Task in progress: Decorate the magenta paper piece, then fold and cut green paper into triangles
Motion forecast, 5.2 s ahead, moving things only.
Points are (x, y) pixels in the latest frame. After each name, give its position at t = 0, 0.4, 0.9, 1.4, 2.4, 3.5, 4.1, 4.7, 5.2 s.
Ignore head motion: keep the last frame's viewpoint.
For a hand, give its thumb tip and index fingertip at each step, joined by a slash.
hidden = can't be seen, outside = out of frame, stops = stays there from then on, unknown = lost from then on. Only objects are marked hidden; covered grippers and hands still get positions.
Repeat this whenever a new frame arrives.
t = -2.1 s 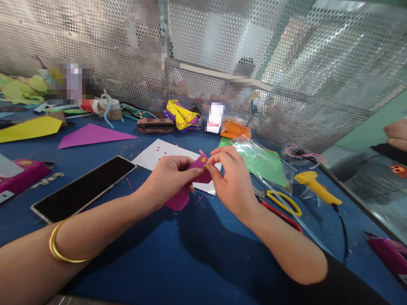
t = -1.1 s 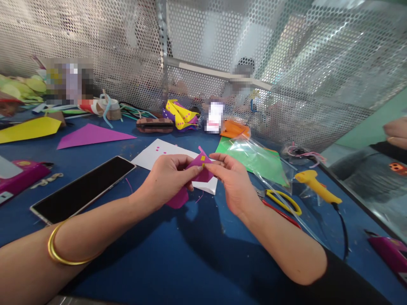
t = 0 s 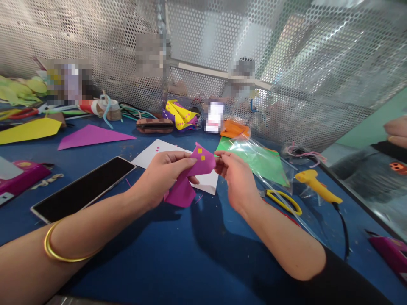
magenta paper piece: (189, 175) (185, 173) (185, 173) (187, 173) (189, 176) (190, 181) (192, 182) stops
yellow hot glue gun: (316, 186) (316, 186) (316, 186) (316, 186) hidden (311, 165) (246, 216) stops
left hand: (202, 160)/(203, 165) (198, 155)/(198, 160) (196, 154)/(193, 161) (200, 155)/(198, 162) (201, 160)/(197, 165) (205, 171)/(202, 171) (207, 174)/(206, 174) (209, 176)/(210, 175) (211, 176)/(210, 176)
right hand: (220, 157)/(215, 156) (190, 181)/(186, 178) (206, 163)/(209, 170) (192, 175)/(193, 179) (292, 159)/(295, 150) (286, 172)/(281, 167) (232, 217)/(234, 215) (232, 215)/(236, 217) (232, 215)/(241, 220)

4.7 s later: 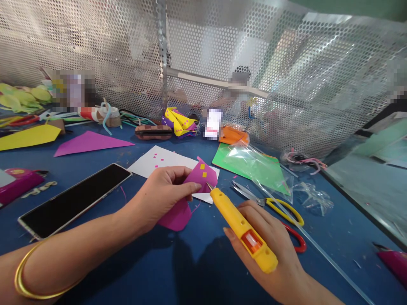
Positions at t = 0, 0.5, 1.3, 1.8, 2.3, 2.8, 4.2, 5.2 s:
right hand: (229, 227)/(234, 230) (229, 227)/(238, 233) (229, 227)/(241, 238) (229, 227)/(243, 239) (230, 224)/(243, 237) (229, 228)/(243, 239) (228, 226)/(242, 238) (231, 227)/(239, 232)

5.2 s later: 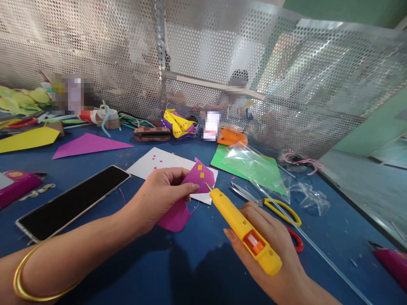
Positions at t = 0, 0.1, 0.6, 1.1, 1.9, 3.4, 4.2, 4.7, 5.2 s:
magenta paper piece: (188, 192) (188, 193) (187, 191) (183, 189) (174, 173) (186, 190) (190, 195) (192, 198) (193, 198)
yellow hot glue gun: (244, 230) (241, 230) (254, 213) (305, 177) (319, 197) stops
small yellow paper square: hidden hidden hidden hidden hidden (216, 182) (216, 192) (209, 197) (208, 198)
left hand: (203, 185)/(202, 186) (203, 185)/(202, 185) (201, 183)/(199, 183) (200, 178)/(195, 177) (190, 162)/(185, 159) (198, 183)/(199, 170) (193, 189)/(197, 190) (203, 198)/(204, 199) (207, 198)/(203, 200)
right hand: (229, 227)/(237, 232) (227, 228)/(237, 237) (233, 219)/(236, 215) (297, 188)/(295, 180) (264, 175)/(260, 174) (218, 180)/(219, 175) (216, 189)/(216, 185) (214, 196)/(213, 191) (211, 199)/(210, 195)

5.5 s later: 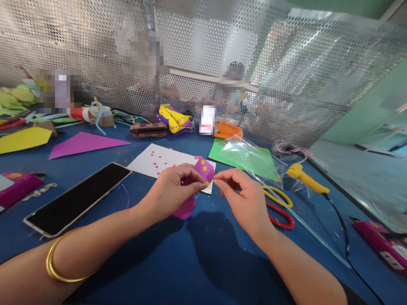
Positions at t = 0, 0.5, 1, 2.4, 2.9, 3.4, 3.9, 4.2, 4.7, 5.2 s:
small yellow paper square: (207, 183) (209, 185) (219, 179) (209, 188) (208, 188) (206, 186) (207, 188) stops
right hand: (215, 180)/(213, 181) (211, 183)/(212, 189) (220, 177)/(222, 184) (212, 184)/(214, 190) (212, 186)/(214, 192) (214, 181)/(219, 176) (210, 188)/(214, 180) (207, 190)/(212, 181) stops

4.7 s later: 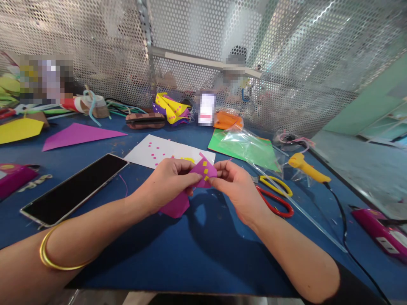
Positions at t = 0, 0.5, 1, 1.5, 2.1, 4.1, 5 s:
magenta paper piece: (191, 183) (191, 183) (189, 184) (213, 147) (211, 165) (213, 174) (205, 172)
yellow hot glue gun: (307, 168) (307, 168) (307, 168) (307, 168) (307, 168) (309, 138) (235, 189)
small yellow paper square: (206, 178) (207, 179) (206, 180) (234, 152) (227, 185) (220, 197) (216, 195)
left hand: (204, 177)/(201, 184) (203, 177)/(203, 184) (206, 176)/(206, 181) (191, 148)/(186, 156) (200, 160)/(193, 158) (200, 160)/(196, 148) (200, 161)/(196, 145)
right hand: (207, 179)/(211, 171) (206, 181)/(210, 171) (208, 177)/(210, 167) (237, 152)/(240, 148) (223, 159)/(222, 155) (285, 147)/(282, 141) (227, 192)/(228, 191)

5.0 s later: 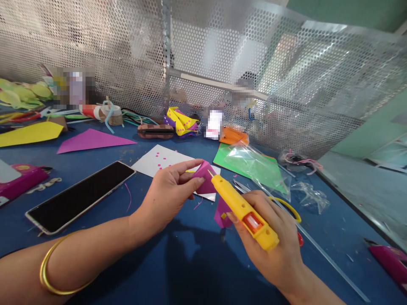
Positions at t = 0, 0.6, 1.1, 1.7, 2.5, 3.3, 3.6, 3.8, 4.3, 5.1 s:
magenta paper piece: (214, 190) (214, 190) (214, 190) (214, 190) (213, 190) (218, 191) (219, 189) (217, 186) (208, 170) (198, 151)
yellow hot glue gun: (244, 211) (243, 209) (244, 210) (244, 209) (244, 210) (256, 212) (278, 185) (292, 165) (315, 184) hidden
small yellow paper square: (224, 216) (223, 216) (224, 217) (223, 217) (223, 216) (223, 217) (223, 215) (222, 210) (217, 189) (211, 164)
left hand: (209, 178)/(205, 161) (209, 177)/(205, 160) (209, 178)/(205, 161) (208, 178)/(205, 160) (208, 178)/(205, 161) (209, 179)/(205, 162) (208, 176)/(203, 162) (206, 172)/(200, 160) (194, 159)/(191, 153) (178, 150)/(177, 146)
right hand: (236, 213)/(237, 212) (235, 212)/(238, 214) (233, 212)/(239, 214) (232, 212)/(239, 213) (235, 213)/(239, 215) (239, 211)/(243, 202) (255, 190)/(259, 183) (276, 172)/(288, 171) (308, 187)/(321, 194) (293, 173)/(289, 172)

